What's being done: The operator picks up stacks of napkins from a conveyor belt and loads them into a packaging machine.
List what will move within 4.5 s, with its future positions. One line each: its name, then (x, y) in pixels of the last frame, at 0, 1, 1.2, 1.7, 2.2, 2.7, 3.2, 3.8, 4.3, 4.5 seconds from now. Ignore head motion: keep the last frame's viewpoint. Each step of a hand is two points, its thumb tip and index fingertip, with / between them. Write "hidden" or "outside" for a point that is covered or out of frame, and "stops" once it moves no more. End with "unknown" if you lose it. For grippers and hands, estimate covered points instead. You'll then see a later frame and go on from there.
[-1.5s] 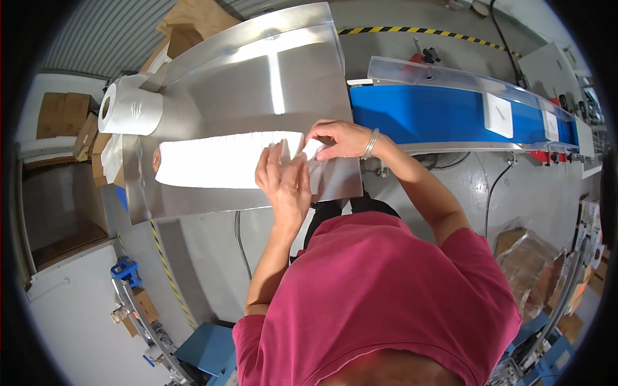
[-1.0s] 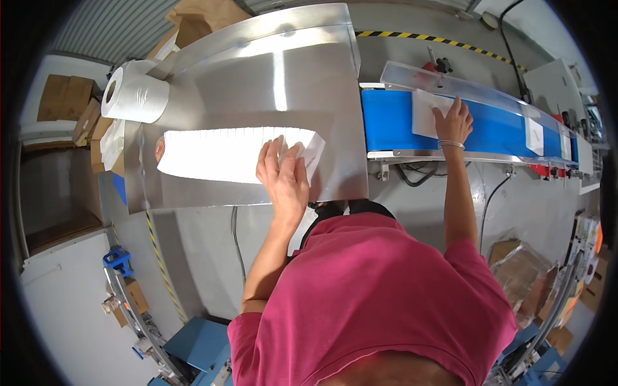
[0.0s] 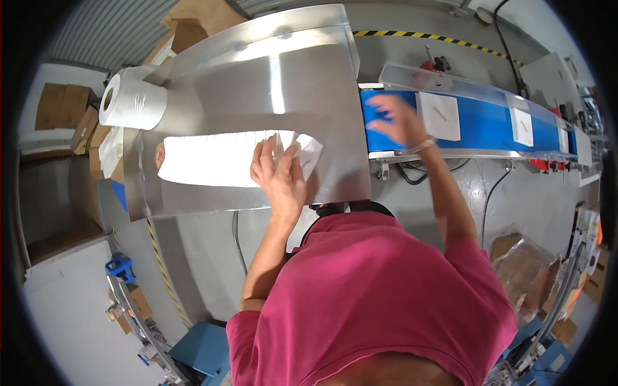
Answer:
white napkin stack: (308, 154) (541, 132) (541, 132) (541, 132) (541, 132) (541, 132) (541, 132) hidden hidden hidden
white napkin stack: hidden (290, 157) (299, 155) (416, 111) (476, 117) stops
white napkin stack: hidden hidden hidden (264, 155) (299, 147) (540, 131) stops
white napkin stack: hidden hidden hidden hidden hidden (268, 153) (312, 143) (531, 125) stops
white napkin stack: hidden hidden hidden hidden hidden hidden hidden (265, 156) (294, 149) (378, 118)
left hand: (294, 162)/(295, 149) (285, 160)/(285, 148) (287, 158)/(278, 146) (273, 158)/(272, 145) (272, 158)/(260, 144) (266, 162)/(265, 147) (259, 160)/(251, 147) (257, 162)/(256, 148) (253, 159)/(247, 148) (252, 158)/(248, 147)
right hand: (376, 127)/(376, 103) (328, 143)/(320, 121) (313, 153)/(305, 133) (408, 106)/(419, 90) (316, 145)/(316, 133) (366, 118)/(371, 94) (327, 132)/(333, 125) (316, 136)/(310, 115) (315, 138)/(315, 129) (394, 110)/(401, 108)

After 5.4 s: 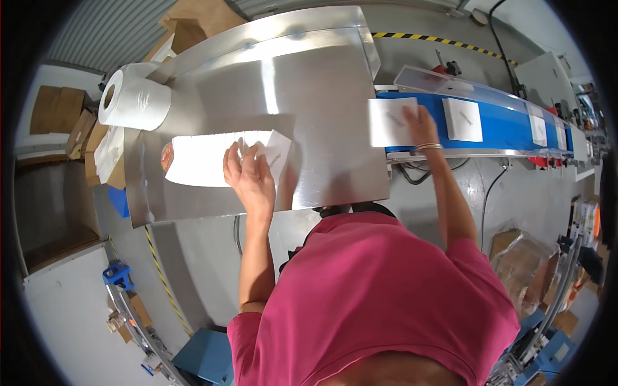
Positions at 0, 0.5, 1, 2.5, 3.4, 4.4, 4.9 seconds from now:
white napkin stack: (392, 123) (550, 131) (550, 131) (550, 131) (550, 131) hidden hidden
white napkin stack: (277, 155) (298, 149) (388, 114) (516, 110) (516, 110) (516, 110) hidden
white napkin stack: hidden hidden (274, 140) (378, 120) (454, 100) stops
white napkin stack: hidden hidden hidden (234, 154) (233, 137) (514, 105) (514, 105)
white napkin stack: hidden hidden hidden hidden hidden (208, 153) (229, 156)
left hand: (260, 160)/(256, 146) (272, 161)/(271, 150) (251, 158)/(242, 144) (245, 159)/(241, 144) (238, 159)/(228, 149) (239, 164)/(238, 151) (237, 156)/(230, 150)
right hand: (402, 111)/(408, 110) (291, 155)/(278, 137) (401, 103)/(406, 107) (403, 115)/(405, 109) (297, 140)/(299, 131) (260, 152)/(252, 130) (274, 158)/(267, 143)

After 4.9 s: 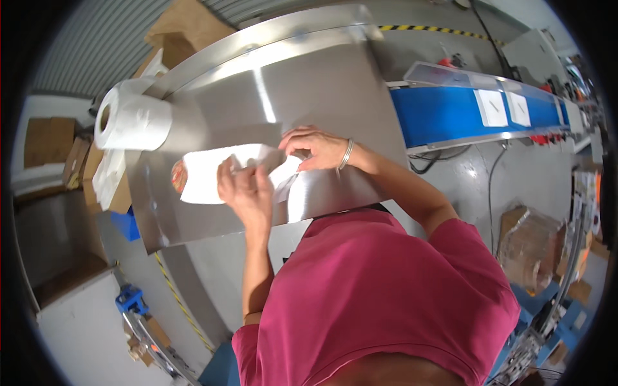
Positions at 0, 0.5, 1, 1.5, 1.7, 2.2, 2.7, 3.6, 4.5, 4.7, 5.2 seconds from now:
white napkin stack: (285, 174) (422, 105) (513, 103) (513, 103) (513, 103) (513, 103) (513, 103) hidden hidden hidden hidden
white napkin stack: hidden (256, 170) (259, 168) (407, 109) (515, 97) (515, 97) (515, 97) (515, 97) (515, 97) (515, 97) hidden
white napkin stack: hidden hidden hidden (210, 185) (197, 194) (255, 165) (414, 105) (504, 94) stops
white napkin stack: hidden hidden hidden hidden hidden hidden (242, 171) (406, 105) (478, 102) stops
white napkin stack: hidden hidden hidden hidden hidden hidden hidden (187, 187) (344, 123) (401, 108) (467, 94)
left hand: (259, 170)/(251, 165) (250, 175)/(245, 161) (257, 173)/(249, 164) (241, 176)/(236, 161) (242, 180)/(237, 166) (234, 177)/(223, 164) (234, 179)/(228, 165) (221, 181)/(216, 168) (215, 178)/(206, 165) (217, 178)/(211, 166) (224, 176)/(220, 166)
right hand: (297, 167)/(289, 152) (426, 100)/(437, 87) (279, 166)/(267, 149) (425, 100)/(434, 89) (370, 103)/(376, 83) (296, 148)/(297, 138) (412, 92)/(426, 81) (410, 97)/(422, 88) (372, 116)/(371, 102) (412, 101)/(424, 92) (245, 164)/(233, 146)

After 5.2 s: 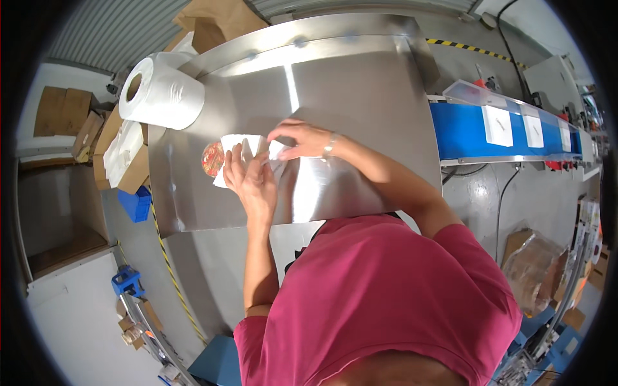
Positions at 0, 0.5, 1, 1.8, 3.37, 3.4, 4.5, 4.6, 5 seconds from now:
white napkin stack: (276, 156) (424, 122) (575, 146) (575, 146) (575, 146) (575, 146) hidden hidden hidden
white napkin stack: hidden (266, 161) (262, 160) (469, 125) (545, 135) (545, 135) hidden hidden hidden
white napkin stack: hidden hidden (237, 154) (415, 150) (454, 162) (456, 160) (559, 141) stops
white napkin stack: hidden hidden (226, 152) (361, 143) (391, 140) (393, 140) (464, 142) (463, 132) (547, 135)
left hand: (264, 166)/(261, 155) (240, 175)/(236, 159) (255, 171)/(251, 160) (342, 165)/(329, 152) (365, 167)/(367, 153) (366, 166)/(366, 153) (442, 131)/(439, 123) (434, 135)/(430, 124) (393, 147)/(392, 143)
right hand: (286, 156)/(275, 136) (424, 113)/(432, 108) (299, 147)/(287, 124) (464, 116)/(469, 113) (386, 159)/(382, 138) (389, 158)/(385, 139) (462, 125)/(456, 122) (470, 118)/(467, 117) (519, 122)/(523, 126)

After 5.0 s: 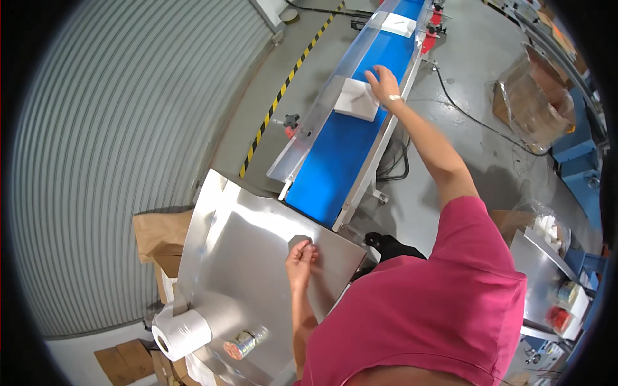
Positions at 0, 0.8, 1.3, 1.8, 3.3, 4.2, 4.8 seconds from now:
left hand: (309, 245)/(309, 240) (314, 230)/(316, 227) (305, 221)/(305, 218) (378, 253)/(367, 244) (540, 272)/(536, 272) (535, 271)/(532, 265) (534, 278)/(529, 274)
right hand: (365, 76)/(374, 70) (385, 271)/(385, 271) (404, 300)/(402, 303) (418, 340)/(418, 337) (476, 325)/(474, 322) (469, 352)/(466, 350) (473, 353)/(471, 351)

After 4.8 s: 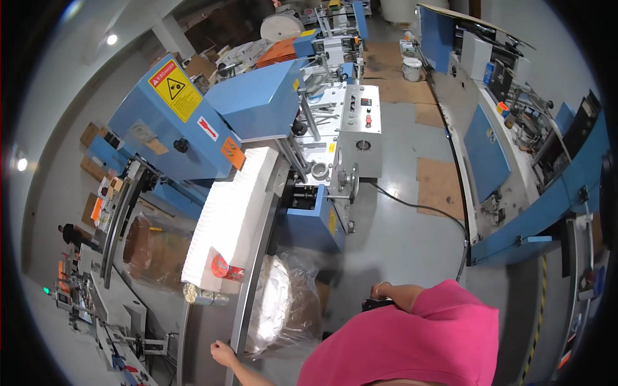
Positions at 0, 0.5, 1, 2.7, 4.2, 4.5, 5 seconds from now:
left hand: (217, 340)/(218, 343) (222, 338)/(224, 341) (224, 338)/(229, 342) (227, 337)/(232, 342) (228, 336)/(234, 340) (229, 333)/(235, 339) (233, 328)/(235, 334)
right hand: (373, 298)/(376, 296) (374, 303)/(378, 300) (372, 307)/(370, 305) (370, 306)/(369, 304) (367, 310)/(367, 306) (366, 312)/(367, 308) (363, 315)/(362, 312)

